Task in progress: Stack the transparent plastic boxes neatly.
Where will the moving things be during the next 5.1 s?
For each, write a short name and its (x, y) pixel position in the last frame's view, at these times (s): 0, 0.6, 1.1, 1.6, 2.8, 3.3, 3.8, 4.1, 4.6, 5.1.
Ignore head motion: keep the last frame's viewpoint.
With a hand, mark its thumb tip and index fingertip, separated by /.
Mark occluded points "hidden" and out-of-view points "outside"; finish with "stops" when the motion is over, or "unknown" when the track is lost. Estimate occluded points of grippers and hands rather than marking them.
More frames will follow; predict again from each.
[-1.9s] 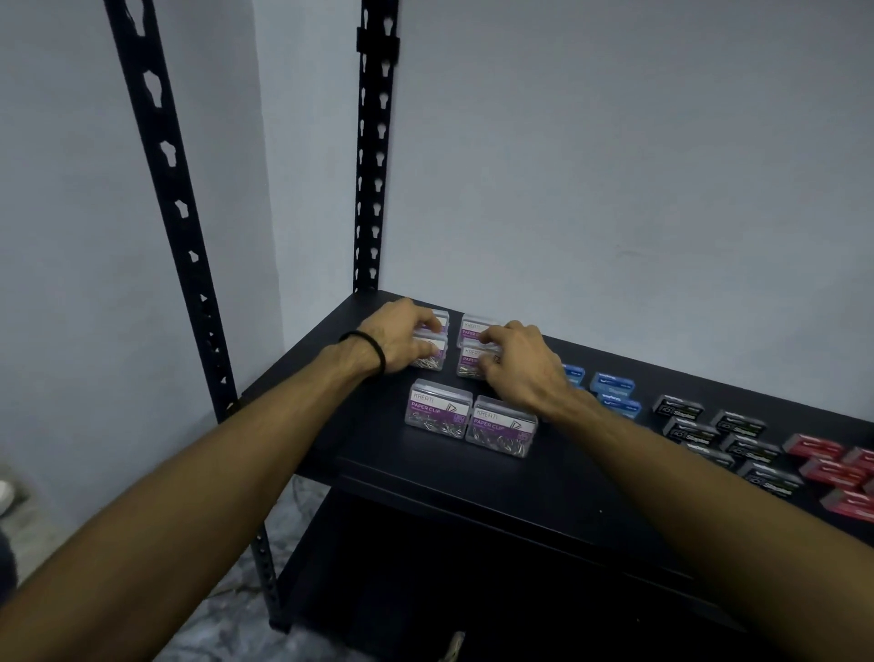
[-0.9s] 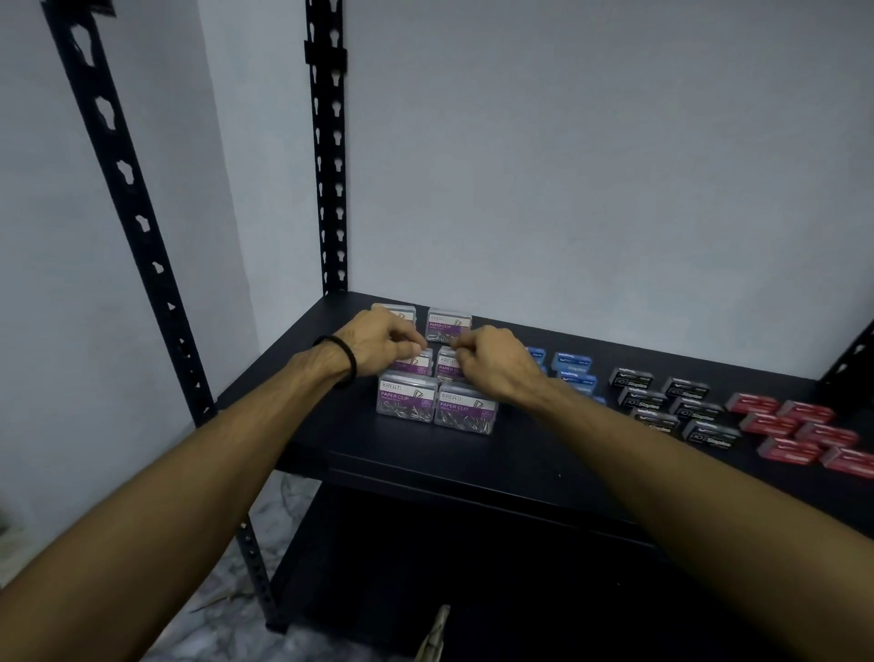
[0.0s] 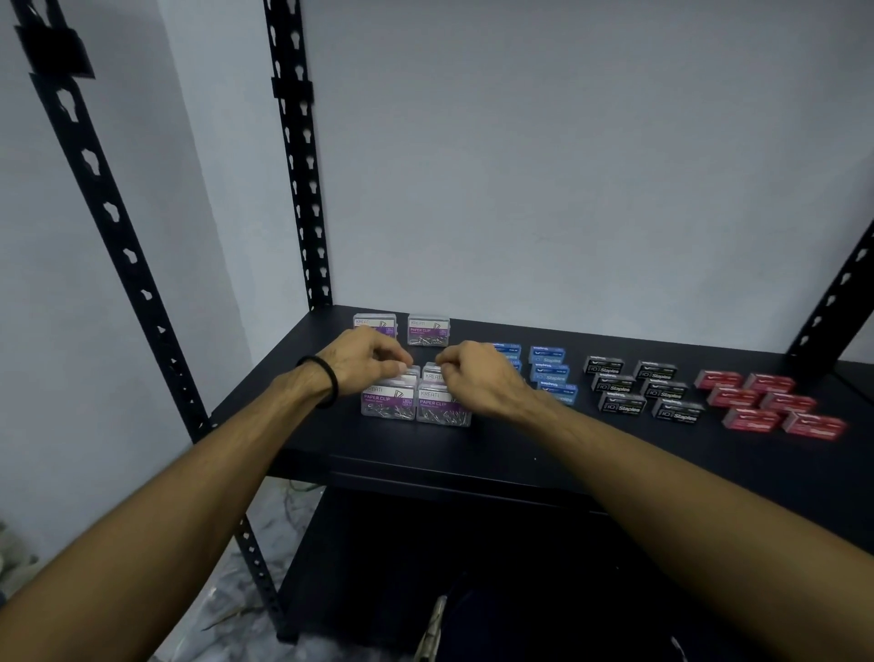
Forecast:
transparent plastic box with purple label: (376, 326) (376, 326) (376, 326) (376, 326) (390, 337) (399, 356) (402, 364) stops
transparent plastic box with purple label: (427, 330) (427, 330) (427, 330) (427, 330) (427, 339) (443, 358) (445, 365) stops
left hand: (407, 365)/(414, 362) (395, 415)/(412, 362) (396, 415)/(415, 371) (405, 333)/(396, 310) (389, 317)/(395, 315) (409, 337)/(409, 339) (412, 349)/(409, 350) (413, 352)/(411, 349) (404, 404)/(412, 336) (397, 412)/(419, 348)
right hand: (446, 362)/(436, 363) (434, 414)/(436, 356) (436, 416)/(435, 361) (423, 336)/(438, 329) (430, 323)/(419, 321) (451, 342)/(432, 343) (451, 349)/(436, 353) (450, 353)/(435, 354) (419, 392)/(434, 346) (439, 414)/(433, 350)

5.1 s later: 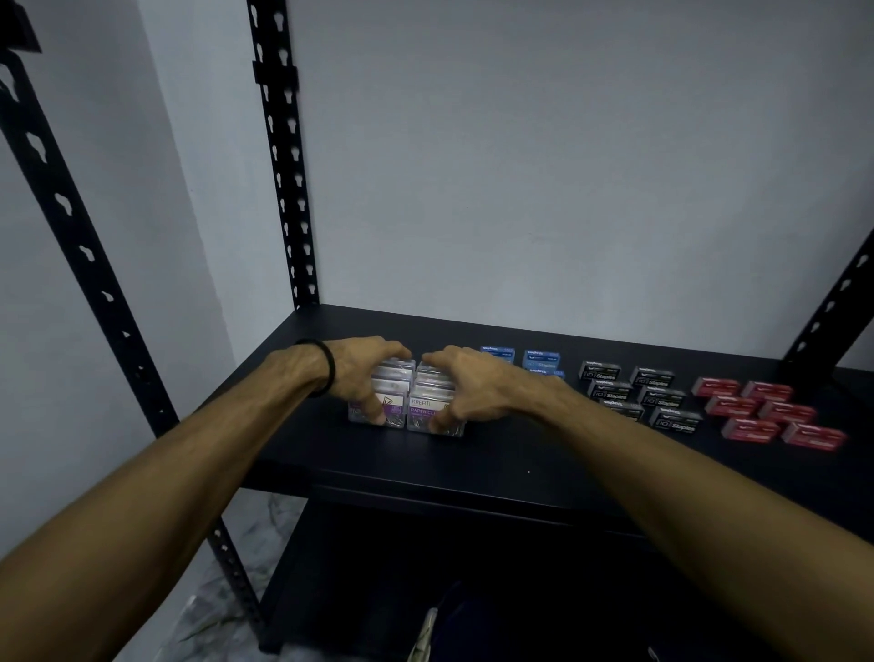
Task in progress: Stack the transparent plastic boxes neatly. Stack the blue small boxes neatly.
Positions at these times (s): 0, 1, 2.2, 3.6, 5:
small blue staples box: hidden hidden (499, 394) (513, 421) (508, 422)
small blue staples box: hidden hidden (549, 401) (552, 426) (553, 428)
left hand: (385, 420)/(409, 353) (387, 421)/(414, 337) (505, 390)/(507, 378) (524, 417)/(528, 408) (509, 371)/(509, 362)
right hand: (428, 424)/(423, 354) (435, 418)/(430, 336) (557, 400)/(549, 395) (561, 421)/(547, 415) (558, 373)/(538, 371)

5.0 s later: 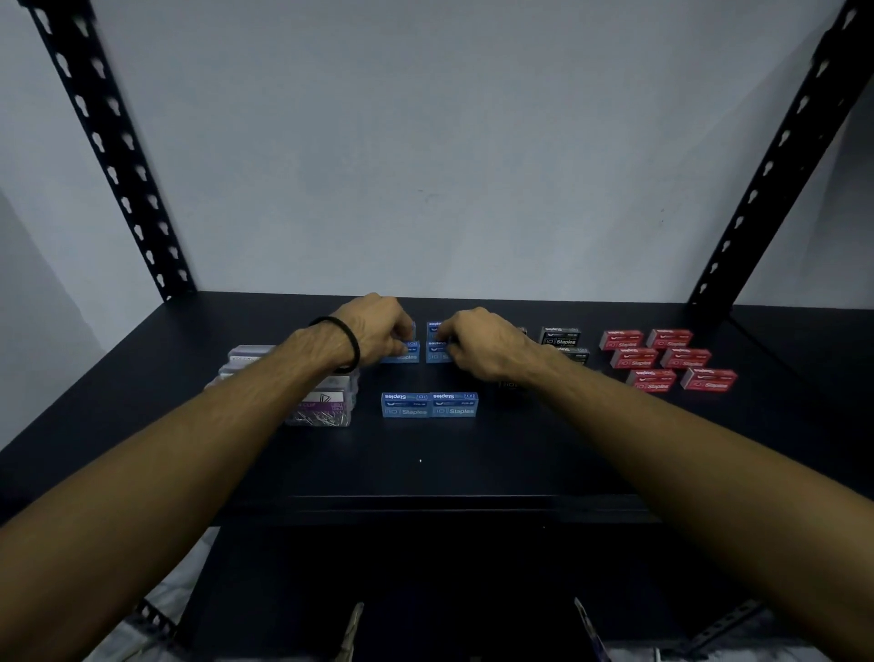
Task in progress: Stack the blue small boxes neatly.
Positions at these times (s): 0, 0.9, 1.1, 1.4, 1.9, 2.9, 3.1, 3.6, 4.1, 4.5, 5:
small blue staples box: (402, 352) (408, 366) (408, 376) (409, 385) stops
small blue staples box: (442, 352) (447, 367) (449, 376) (449, 386) stops
left hand: (406, 347)/(407, 338) (414, 351)/(421, 349) (413, 358)/(420, 360) (413, 369)/(421, 373) (416, 376)/(422, 382) (415, 405)/(422, 382) (415, 406)/(422, 382) (446, 354)/(418, 333) (404, 329)/(403, 311) (405, 328)/(408, 318) (410, 329)/(414, 321)
right hand: (457, 344)/(439, 343) (456, 351)/(442, 362) (455, 358)/(441, 368) (456, 367)/(438, 375) (458, 371)/(440, 383) (446, 411)/(446, 395) (446, 410)/(447, 395) (440, 366)/(458, 362) (448, 317)/(435, 298) (445, 324)/(438, 325) (443, 327)/(436, 331)

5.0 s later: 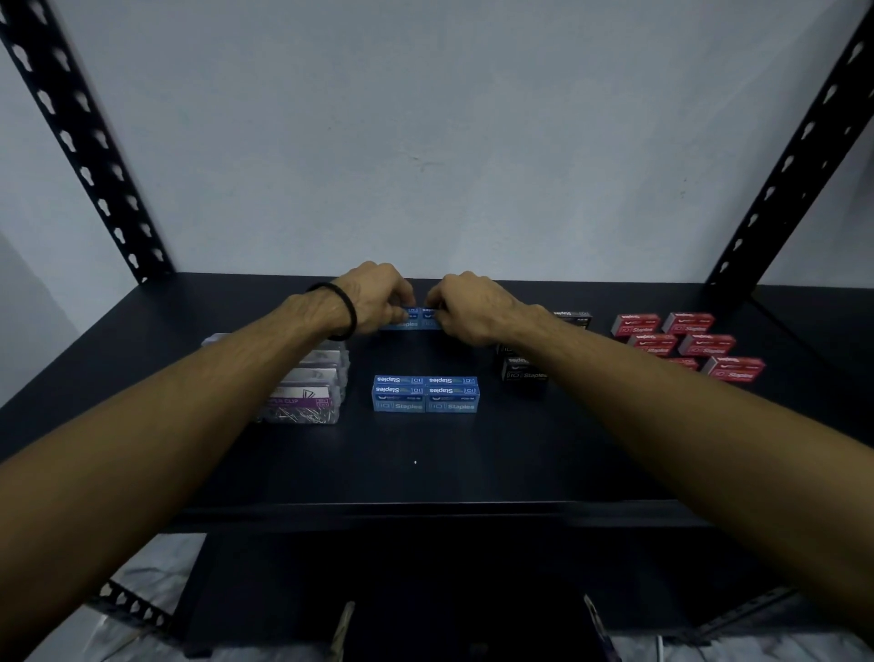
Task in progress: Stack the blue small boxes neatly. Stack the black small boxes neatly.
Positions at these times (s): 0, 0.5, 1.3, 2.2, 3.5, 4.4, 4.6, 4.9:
small blue staples box: (403, 319) (407, 335) (405, 375) (403, 380) (403, 378) hidden hidden hidden
small blue staples box: (438, 319) (444, 335) (445, 372) (444, 377) (456, 380) stops
left hand: (406, 314)/(410, 305) (412, 319)/(419, 323) (410, 356)/(419, 363) (414, 406)/(418, 352) (455, 373)/(437, 317) (536, 371)/(538, 371) (539, 371)/(542, 372) (541, 372)/(546, 374)
right hand: (441, 312)/(434, 316) (451, 320)/(431, 322) (457, 356)/(430, 366) (434, 398)/(430, 360) (469, 343)/(469, 316) (597, 366)/(579, 359) (589, 366)/(574, 363) (589, 368)/(572, 370)

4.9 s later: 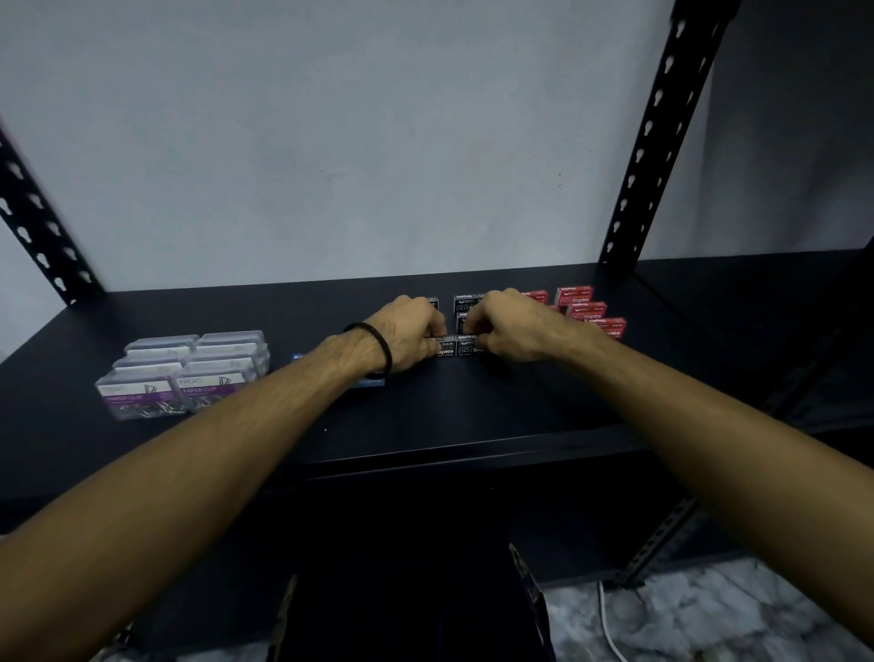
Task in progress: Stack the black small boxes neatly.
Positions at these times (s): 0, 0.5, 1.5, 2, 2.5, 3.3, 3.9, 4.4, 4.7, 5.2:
small black staples box: (437, 347) (437, 358) (436, 367) stops
small black staples box: (472, 345) (474, 356) (479, 363) stops
small black staples box: hidden hidden hidden (431, 326) (436, 327) (434, 344) (437, 354) stops
small black staples box: hidden hidden (473, 323) (472, 322) (468, 325) (472, 342) (476, 351) stops
left hand: (440, 346)/(441, 346) (441, 356)/(442, 353) (452, 316)/(435, 307) (431, 320)/(431, 318) (436, 319)/(437, 321) (440, 330)/(444, 336) (444, 344)/(445, 351) (459, 361)/(448, 353) (448, 370)/(444, 353) (470, 331)/(446, 317)
right hand: (481, 338)/(468, 342) (477, 347)/(467, 351) (478, 328)/(479, 327) (488, 314)/(476, 317) (477, 319)/(464, 324) (477, 324)/(462, 340) (478, 335)/(466, 353) (473, 365)/(468, 360) (473, 371)/(469, 359) (463, 342)/(471, 335)

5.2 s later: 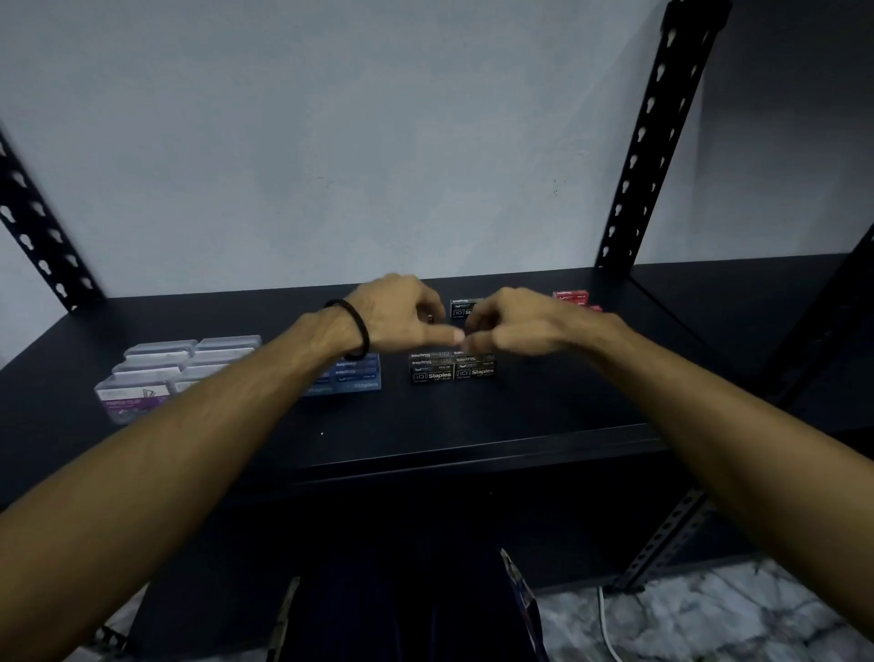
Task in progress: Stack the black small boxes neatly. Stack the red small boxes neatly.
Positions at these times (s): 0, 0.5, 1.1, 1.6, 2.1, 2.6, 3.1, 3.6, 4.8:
small black staples box: (421, 309) (421, 309) (430, 310) (430, 314) (430, 335) (435, 345) (436, 350) (437, 350) hidden
small black staples box: (466, 308) (466, 308) (461, 309) (458, 314) (464, 334) (468, 345) (468, 348) (467, 348) hidden
left hand: (464, 335)/(441, 321) (426, 300)/(421, 285) (431, 310)/(435, 305) (432, 304)/(437, 309) (436, 323)/(437, 333) (439, 338)/(435, 349) (439, 341)/(435, 355) (443, 378)/(441, 345) (547, 325)/(541, 317)
right hand: (458, 346)/(466, 339) (479, 297)/(468, 276) (473, 303)/(456, 308) (470, 301)/(452, 312) (471, 316)/(452, 327) (473, 329)/(456, 341) (476, 333)/(457, 344) (471, 379)/(456, 353) (593, 318)/(590, 313)

